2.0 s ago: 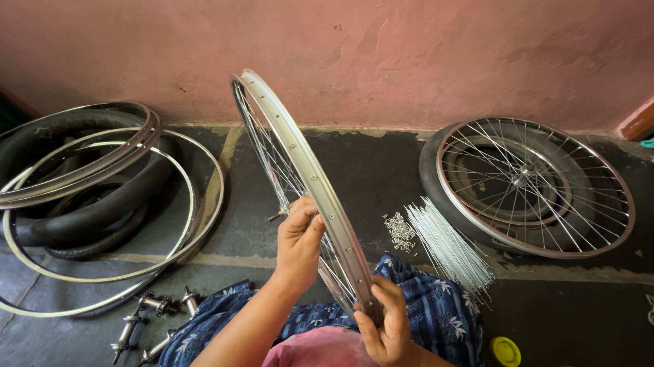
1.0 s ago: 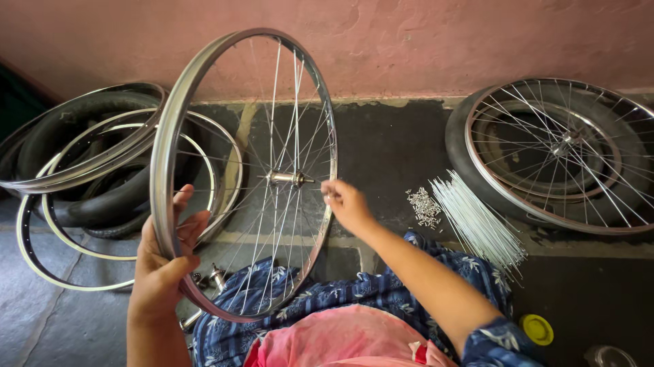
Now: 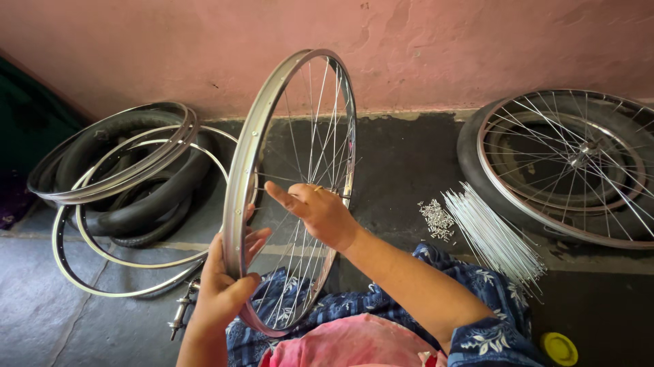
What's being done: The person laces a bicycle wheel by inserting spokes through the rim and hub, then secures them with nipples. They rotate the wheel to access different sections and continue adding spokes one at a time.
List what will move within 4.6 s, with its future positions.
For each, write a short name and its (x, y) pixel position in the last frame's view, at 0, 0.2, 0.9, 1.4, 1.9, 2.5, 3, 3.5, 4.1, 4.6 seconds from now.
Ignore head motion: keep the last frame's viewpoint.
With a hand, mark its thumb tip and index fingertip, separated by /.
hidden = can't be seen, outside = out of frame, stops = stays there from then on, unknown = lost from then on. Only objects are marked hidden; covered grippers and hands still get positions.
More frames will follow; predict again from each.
partly laced silver bicycle wheel: (291, 192) (300, 193) (297, 196) (302, 198) (308, 197) (315, 196) (296, 191) (275, 172) (282, 175) (306, 183)
left hand: (253, 281)/(244, 218) (264, 284)/(255, 223) (259, 291)/(253, 227) (266, 294)/(263, 234) (268, 297)/(267, 242) (293, 276)/(263, 226) (268, 285)/(273, 235) (247, 272)/(241, 235) (250, 266)/(249, 222) (325, 228)/(318, 192)
right hand: (299, 207)/(267, 187) (299, 200)/(288, 186) (294, 209)/(298, 184) (309, 197)/(301, 187) (292, 176)/(315, 175) (309, 197)/(302, 200) (373, 205)/(367, 197) (435, 230)/(435, 228) (433, 218)/(434, 217) (400, 268)/(397, 266)

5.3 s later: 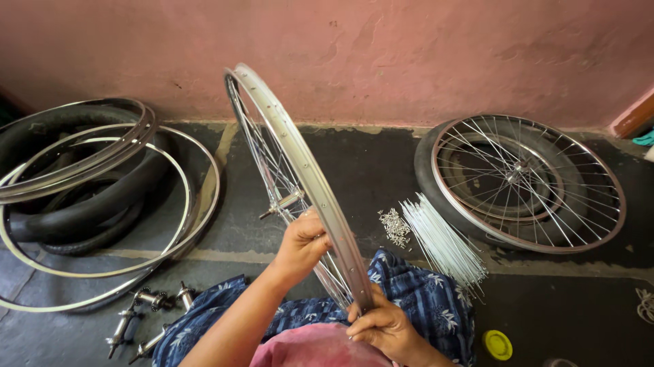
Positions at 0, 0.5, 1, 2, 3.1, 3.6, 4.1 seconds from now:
partly laced silver bicycle wheel: (299, 196) (299, 197) (293, 195) (292, 193) (294, 193) (295, 194) (268, 186)
small silver spoke nipple: hidden (384, 259) (340, 238) (338, 240) (343, 241) (341, 241) hidden
left hand: (340, 237)/(345, 236) (337, 237)/(345, 238) (336, 237)/(344, 234) (337, 236)/(345, 234) (334, 235)/(345, 238) (333, 237)/(342, 239) (308, 243)/(284, 199)
right hand: (354, 342)/(352, 333) (390, 269)/(387, 261) (348, 244)/(345, 233) (355, 257)/(341, 241) (354, 302)/(373, 284) (353, 303)/(369, 286) (301, 308)/(314, 277)

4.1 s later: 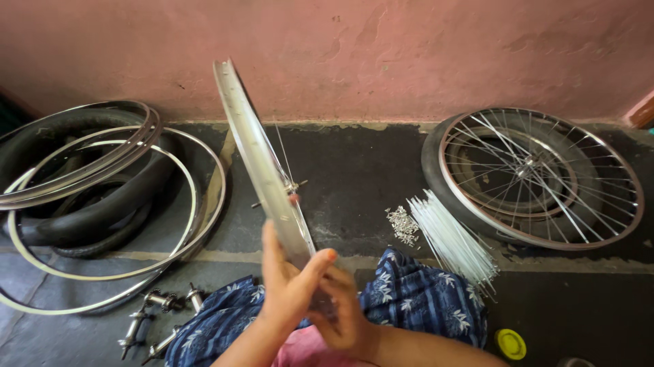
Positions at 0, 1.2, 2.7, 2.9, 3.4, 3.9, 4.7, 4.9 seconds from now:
partly laced silver bicycle wheel: (274, 191) (254, 194) (282, 202) (288, 202) (273, 200) (261, 202) (259, 192) (261, 186)
left hand: (316, 249)/(291, 203) (221, 291)/(216, 234) (249, 325)/(255, 287) (253, 326)/(262, 286) (245, 321)/(242, 280) (245, 154)/(231, 134) (246, 286)/(242, 255) (239, 278)/(238, 233)
right hand: (310, 314)/(323, 282) (282, 195)/(259, 176) (275, 194)/(263, 196) (277, 204)/(266, 198) (279, 177)/(271, 177) (261, 178)/(255, 179) (256, 256)/(255, 249) (255, 234)/(253, 232)

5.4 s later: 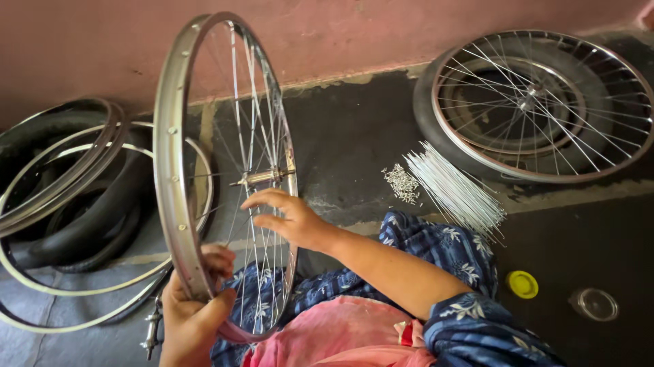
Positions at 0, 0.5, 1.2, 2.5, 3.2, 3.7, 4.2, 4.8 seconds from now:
partly laced silver bicycle wheel: (229, 177) (212, 167) (235, 173) (280, 189) (270, 198) (266, 195) (267, 196) (274, 194)
left hand: (229, 297)/(222, 263) (209, 275)/(193, 262) (241, 265)/(225, 217) (345, 243)/(353, 241) (340, 241)/(346, 238) (341, 238)/(347, 235) (346, 245)/(353, 237) (350, 248)/(358, 242)
right hand: (260, 222)/(253, 209) (416, 198)/(426, 190) (397, 190)/(395, 192) (395, 332)/(391, 326) (363, 263)/(350, 255) (355, 260)/(349, 254) (364, 264)/(356, 259) (368, 291)/(381, 263)

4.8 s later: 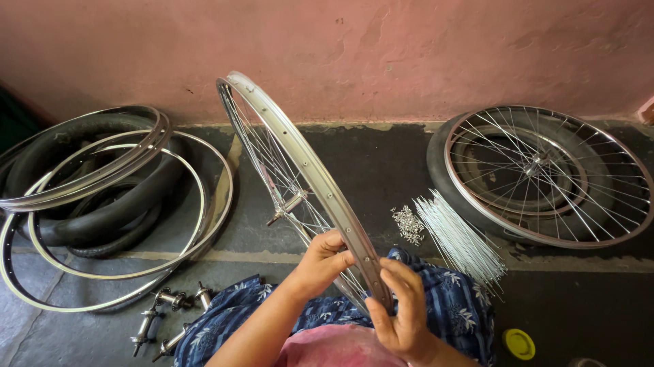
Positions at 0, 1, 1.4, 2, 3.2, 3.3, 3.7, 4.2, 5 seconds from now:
partly laced silver bicycle wheel: (302, 198) (300, 197) (302, 196) (294, 187) (260, 191) (260, 191) (265, 194) (273, 199) (279, 196)
left hand: (359, 255)/(367, 252) (357, 257)/(365, 258) (359, 254)/(368, 255) (332, 245)/(339, 223) (222, 279)/(226, 241) (224, 278)/(227, 240) (232, 282)/(233, 240) (243, 295)/(250, 254) (239, 303)/(249, 270)
right hand: (370, 296)/(386, 269) (367, 301)/(384, 283) (368, 299)/(385, 280) (348, 298)/(368, 260) (296, 180)/(295, 163) (276, 203)/(256, 185) (259, 212)/(236, 196) (276, 187)/(291, 196) (251, 194)/(284, 194)

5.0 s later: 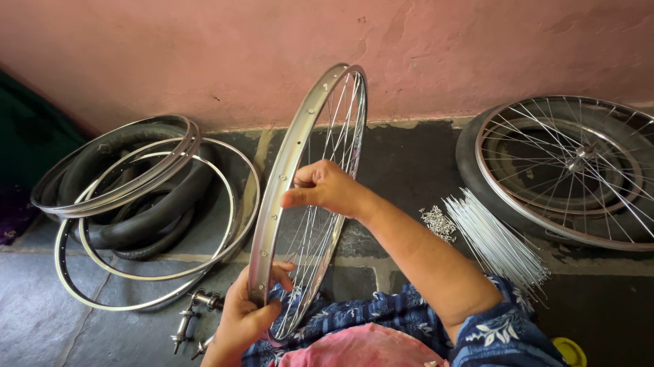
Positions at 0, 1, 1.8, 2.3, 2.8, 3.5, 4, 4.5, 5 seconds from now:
partly laced silver bicycle wheel: (310, 202) (312, 205) (288, 210) (287, 214) (289, 212) (275, 189) (272, 189) (284, 195) (300, 211)
left hand: (274, 308)/(283, 276) (276, 313)/(285, 283) (291, 275)/(272, 224) (290, 284)/(276, 240) (297, 291)/(289, 241) (239, 273)/(230, 222) (231, 270)/(224, 225) (259, 270)/(252, 220) (303, 278)/(299, 228)
right hand: (283, 201)/(315, 200) (290, 216)/(321, 209) (292, 246)/(288, 246) (289, 247)/(283, 244) (350, 232)/(348, 215) (436, 234)/(445, 225) (448, 221)/(447, 218) (491, 284)/(487, 280) (479, 290)/(474, 280)

